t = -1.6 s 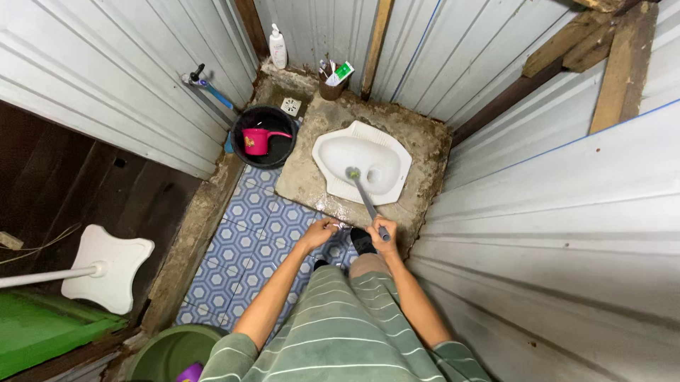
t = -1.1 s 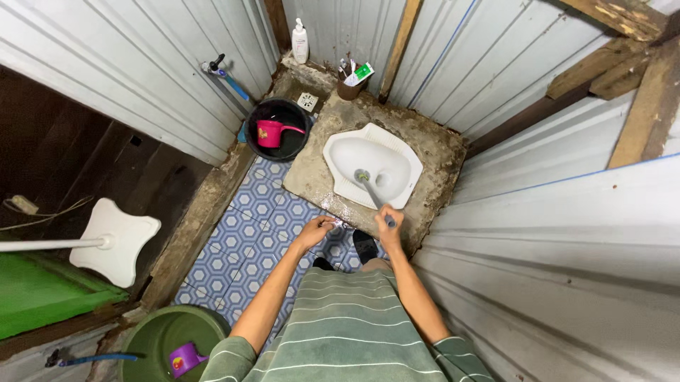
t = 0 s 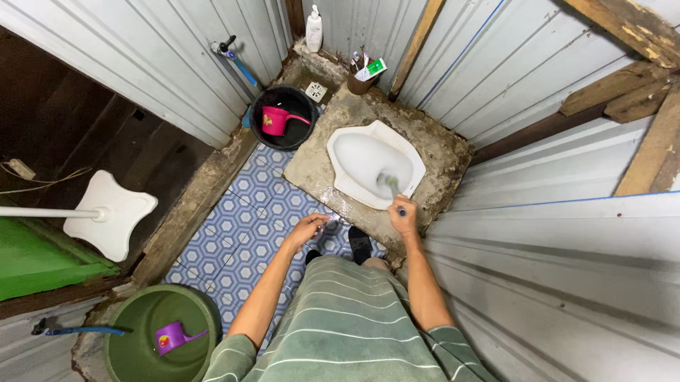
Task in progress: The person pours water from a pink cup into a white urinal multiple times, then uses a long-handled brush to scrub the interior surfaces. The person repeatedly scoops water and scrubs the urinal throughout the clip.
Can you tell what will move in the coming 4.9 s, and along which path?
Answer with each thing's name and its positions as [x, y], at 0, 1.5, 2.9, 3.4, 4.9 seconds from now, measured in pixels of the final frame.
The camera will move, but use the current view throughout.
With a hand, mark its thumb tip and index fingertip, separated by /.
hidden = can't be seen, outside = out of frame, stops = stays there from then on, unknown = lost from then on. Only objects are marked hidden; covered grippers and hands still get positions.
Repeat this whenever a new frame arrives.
gray long-handled toilet brush: [395, 193] [360, 192] [376, 210] [356, 198] [357, 158]
left hand: [323, 221]/[329, 219] [319, 228]/[325, 226] [320, 249]/[327, 248] [311, 250]/[318, 249] [308, 220]/[313, 217]
right hand: [391, 205]/[396, 209] [340, 228]/[349, 228] [378, 232]/[383, 240] [369, 220]/[375, 229] [373, 167]/[378, 171]

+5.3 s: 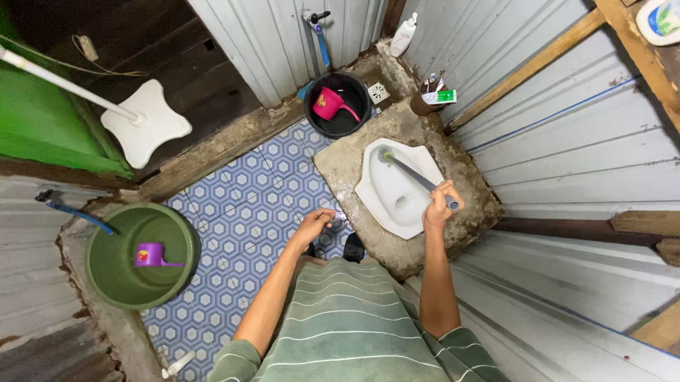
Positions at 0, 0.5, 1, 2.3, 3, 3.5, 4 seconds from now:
gray long-handled toilet brush: [418, 178] [419, 183] [405, 178] [403, 198] [403, 216] [405, 222] [418, 229]
left hand: [329, 216]/[335, 214] [342, 211]/[347, 209] [337, 216]/[342, 216] [333, 219]/[338, 219] [351, 221]/[355, 223] stops
right hand: [434, 192]/[436, 198] [423, 187]/[429, 193] [409, 185]/[416, 191] [407, 219]/[412, 227] [408, 232]/[414, 240] [405, 234]/[410, 242] [416, 236]/[422, 246]

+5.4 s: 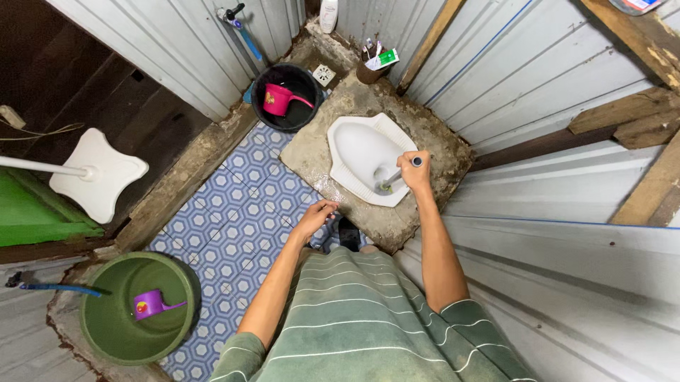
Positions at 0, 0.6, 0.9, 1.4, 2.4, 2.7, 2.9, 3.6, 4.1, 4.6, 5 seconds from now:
gray long-handled toilet brush: [396, 176] [401, 166] [398, 163] [384, 155] [366, 157] [363, 151] [367, 158] [359, 175] [351, 176] [347, 167] [329, 176]
left hand: [333, 208]/[338, 206] [330, 209]/[336, 207] [325, 207]/[331, 204] [322, 207]/[327, 205] [320, 203]/[325, 202] [315, 201]/[321, 200] [313, 199]/[319, 197] [309, 204]/[316, 203] [308, 204]/[314, 202] [297, 207]/[303, 207] [297, 212]/[304, 211]
right hand: [400, 160]/[402, 169] [409, 144]/[411, 151] [410, 139]/[416, 147] [398, 132]/[403, 136] [375, 145]/[378, 153] [379, 145]/[383, 154] [378, 161]/[384, 170] [363, 192]/[363, 193] [348, 192]/[353, 198] [340, 185]/[349, 191] [315, 208]/[322, 206]

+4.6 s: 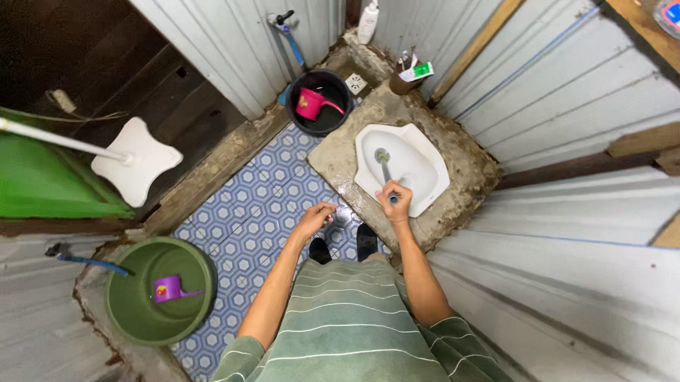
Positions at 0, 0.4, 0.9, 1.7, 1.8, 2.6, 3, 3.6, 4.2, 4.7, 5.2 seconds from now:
gray long-handled toilet brush: [387, 175] [369, 182] [376, 172] [380, 170] [376, 168] [402, 185] [421, 195] [429, 199] [489, 202] [501, 216] [499, 224]
left hand: [330, 210]/[336, 210] [331, 215]/[337, 214] [337, 216]/[343, 214] [339, 210]/[345, 209] [339, 210]/[345, 208] [346, 212]/[353, 212] [341, 215]/[347, 216] [357, 209]/[363, 209] [385, 194]/[391, 195] [401, 192]/[407, 193] [408, 187]/[416, 187]
right hand: [378, 192]/[386, 198] [352, 212]/[359, 210] [357, 212]/[358, 208] [361, 206]/[367, 203] [359, 204]/[362, 200] [392, 182]/[391, 184] [430, 187]/[427, 194] [441, 190]/[435, 197] [528, 196]/[517, 212] [555, 208]/[539, 223] [558, 214]/[540, 225]

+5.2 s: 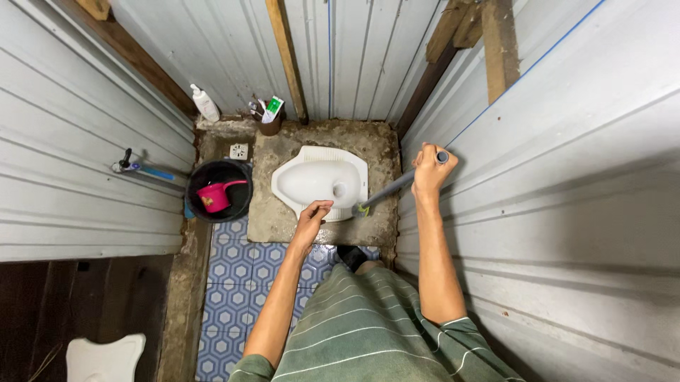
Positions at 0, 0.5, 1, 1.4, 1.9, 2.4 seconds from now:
gray long-handled toilet brush: [399, 184] [414, 181] [416, 189] [416, 195] [422, 192] [425, 191]
left hand: [327, 208]/[333, 203] [321, 218]/[327, 213] [331, 219]/[337, 213] [338, 228]/[344, 223] [338, 232]/[345, 228] [343, 227]/[350, 223]
right hand: [428, 143]/[423, 161] [442, 148]/[438, 164] [439, 158]/[433, 172] [436, 173]/[434, 186] [442, 174]/[465, 173] [441, 173]/[464, 172]

